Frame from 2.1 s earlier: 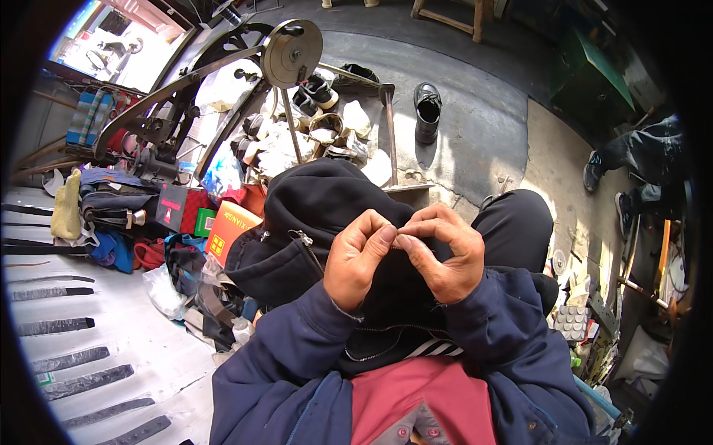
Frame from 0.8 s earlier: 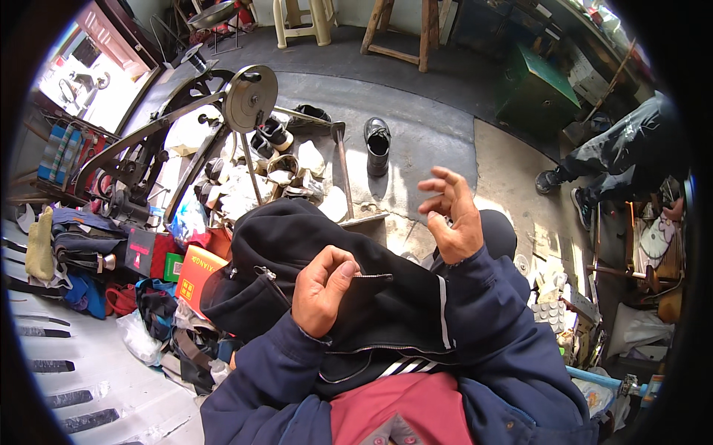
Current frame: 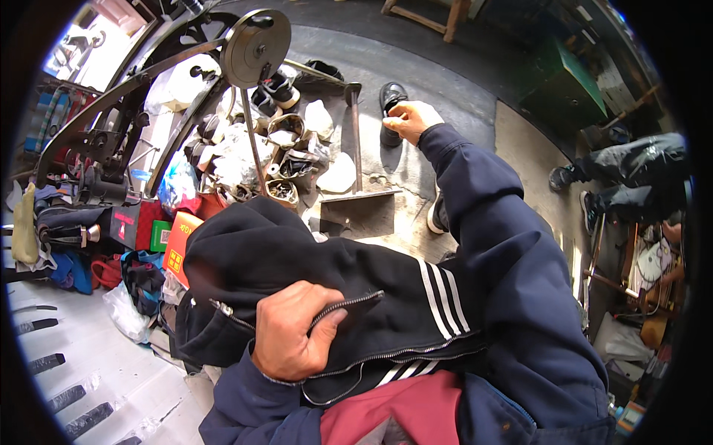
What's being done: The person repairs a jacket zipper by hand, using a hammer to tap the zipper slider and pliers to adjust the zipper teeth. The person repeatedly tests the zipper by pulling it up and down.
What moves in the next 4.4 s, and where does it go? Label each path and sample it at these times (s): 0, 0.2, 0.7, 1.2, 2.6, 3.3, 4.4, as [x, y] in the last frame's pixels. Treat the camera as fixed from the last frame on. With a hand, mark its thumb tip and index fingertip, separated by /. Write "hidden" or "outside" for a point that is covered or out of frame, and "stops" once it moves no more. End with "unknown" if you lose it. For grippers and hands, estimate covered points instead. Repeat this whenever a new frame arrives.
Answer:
black zip hoodie with white stripes: [334, 278] [298, 255] [272, 207] [286, 211] [321, 292] [392, 292] [422, 297]
iron cobbler's anvil stand: [358, 150] [358, 150] [359, 140] [394, 182] [393, 160] stops
left hand: [337, 312]/[334, 301] [327, 301]/[324, 291] [336, 242]/[337, 229] [353, 261]/[355, 252] [198, 273]/[212, 230] [467, 212]/[467, 195] [432, 208]/[431, 202]
right hand: [382, 121]/[391, 114] [364, 147]/[374, 130] [354, 155]/[359, 159] [367, 182]/[370, 192] [359, 275]/[369, 241] [342, 348]/[330, 317] [452, 205]/[456, 203]

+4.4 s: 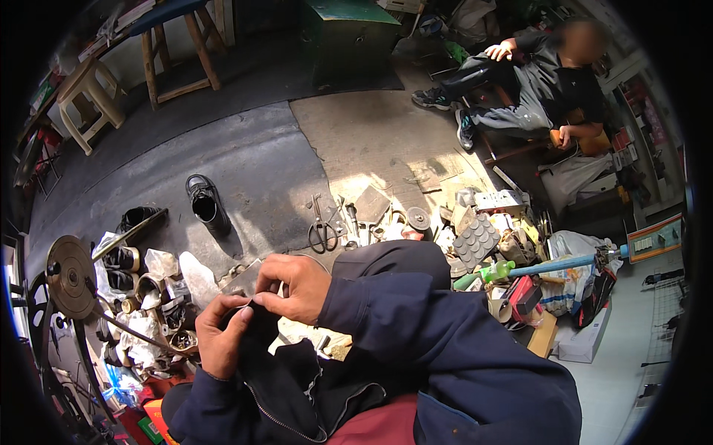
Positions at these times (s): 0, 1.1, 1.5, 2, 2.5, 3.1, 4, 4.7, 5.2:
left hand: [249, 312]/[247, 306] [250, 314]/[249, 309] [253, 314]/[253, 309] [264, 313]/[263, 309] [264, 312]/[263, 309] [264, 311]/[263, 308] [271, 305]/[268, 297] [267, 313]/[266, 307] [265, 316]/[262, 307]
right hand: [260, 298]/[264, 290] [262, 307]/[268, 294] [263, 306]/[274, 296] [277, 301]/[288, 296] [278, 303]/[290, 296] [280, 301]/[286, 296] [286, 296]/[292, 289] [278, 301]/[286, 293] [274, 303]/[281, 294]

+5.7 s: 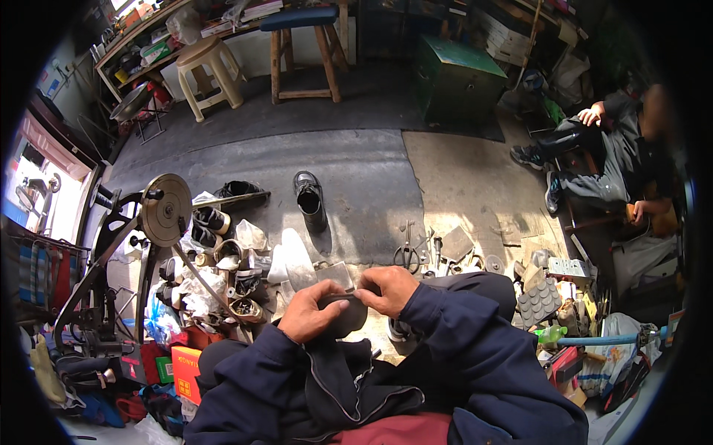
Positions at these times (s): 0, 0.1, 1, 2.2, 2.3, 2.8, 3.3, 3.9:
left hand: [345, 305]/[342, 296] [345, 305]/[342, 296] [345, 304]/[342, 295] [345, 305]/[342, 297] [344, 306]/[342, 299] [343, 306]/[338, 301] [344, 307]/[335, 304] [341, 306]/[330, 308]

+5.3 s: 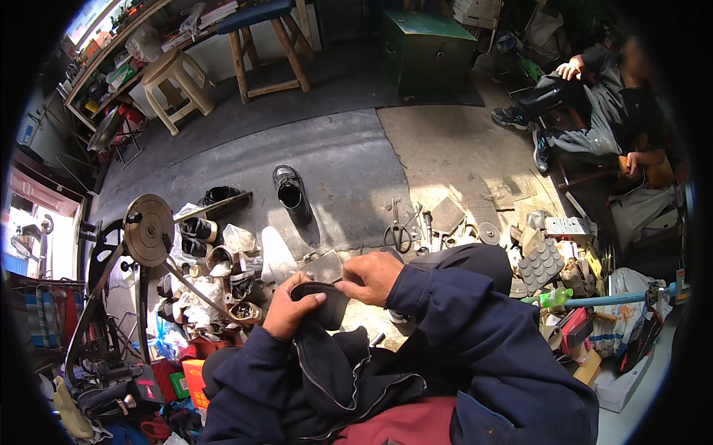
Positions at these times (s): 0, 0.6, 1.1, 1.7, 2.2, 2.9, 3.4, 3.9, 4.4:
left hand: [323, 297]/[312, 292] [325, 296]/[313, 290] [325, 296]/[317, 290] [325, 297]/[315, 291] [324, 297]/[315, 291] [323, 297]/[319, 288] [323, 298]/[318, 287] [335, 297]/[334, 289] [336, 293]/[335, 290]
right hand: [340, 287]/[352, 282] [346, 289]/[353, 283] [348, 289]/[354, 283] [348, 291]/[354, 284] [348, 291]/[353, 285] [349, 291]/[352, 285] [351, 291]/[354, 287] [360, 291]/[364, 285] [362, 285]/[366, 280]

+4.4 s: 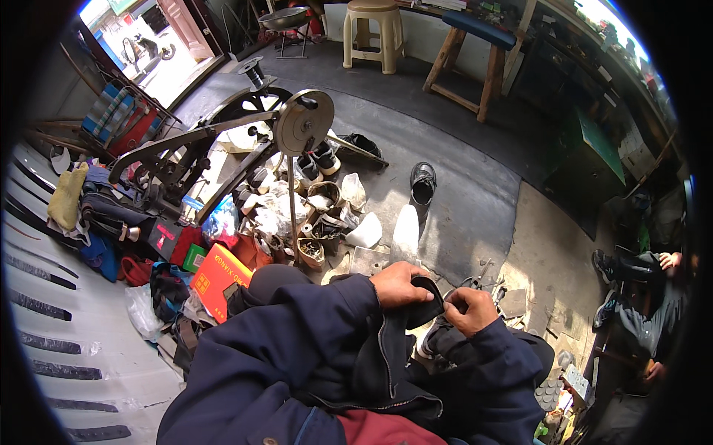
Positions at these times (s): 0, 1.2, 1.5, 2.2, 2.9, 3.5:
black zip hoodie with white stripes: [384, 362] [374, 357] [381, 356] [345, 342] [364, 348] [378, 356]
left hand: [429, 297]/[426, 293] [413, 296]/[417, 285] [414, 287]/[419, 277] [390, 242]/[396, 227] [389, 261]/[395, 250] [411, 266]/[417, 259]
right hand: [447, 306]/[451, 304] [439, 297]/[446, 296] [443, 302]/[448, 303] [288, 108]/outside [510, 250]/[507, 242] [481, 295]/[478, 299]

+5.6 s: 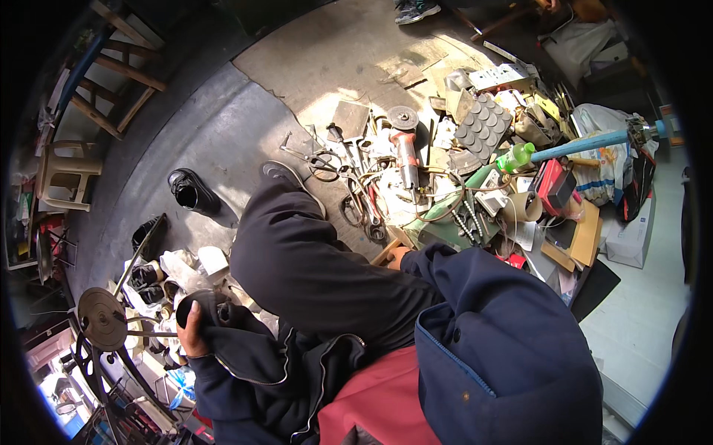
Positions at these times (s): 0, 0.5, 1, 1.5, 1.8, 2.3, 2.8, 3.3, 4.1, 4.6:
black zip hoodie with white stripes: [273, 362] [273, 365] [271, 379] [277, 378] [280, 376] [291, 363] [278, 368] [270, 350] stops
wooden-handled hammer: [388, 248] [388, 248] [384, 259] [387, 257] [361, 226] [200, 154] [221, 265] [227, 276] [223, 295] [235, 294]
left hand: [192, 306]/[200, 295] [193, 303]/[202, 296] [203, 316]/[205, 308] [204, 317]/[207, 306] [201, 322]/[201, 310] [189, 319]/[190, 306] [198, 321]/[200, 311] [205, 300]/[209, 292] [215, 306]/[220, 304] [209, 309]/[216, 308]
right hand: [386, 266]/[387, 258] [395, 267]/[400, 264] [383, 252]/[391, 261] [382, 253]/[383, 258] [358, 230]/[354, 226] [175, 179]/[164, 164] [178, 236]/[195, 251] [214, 265]/[219, 263] [222, 297]/[232, 294] [219, 300]/[234, 294]

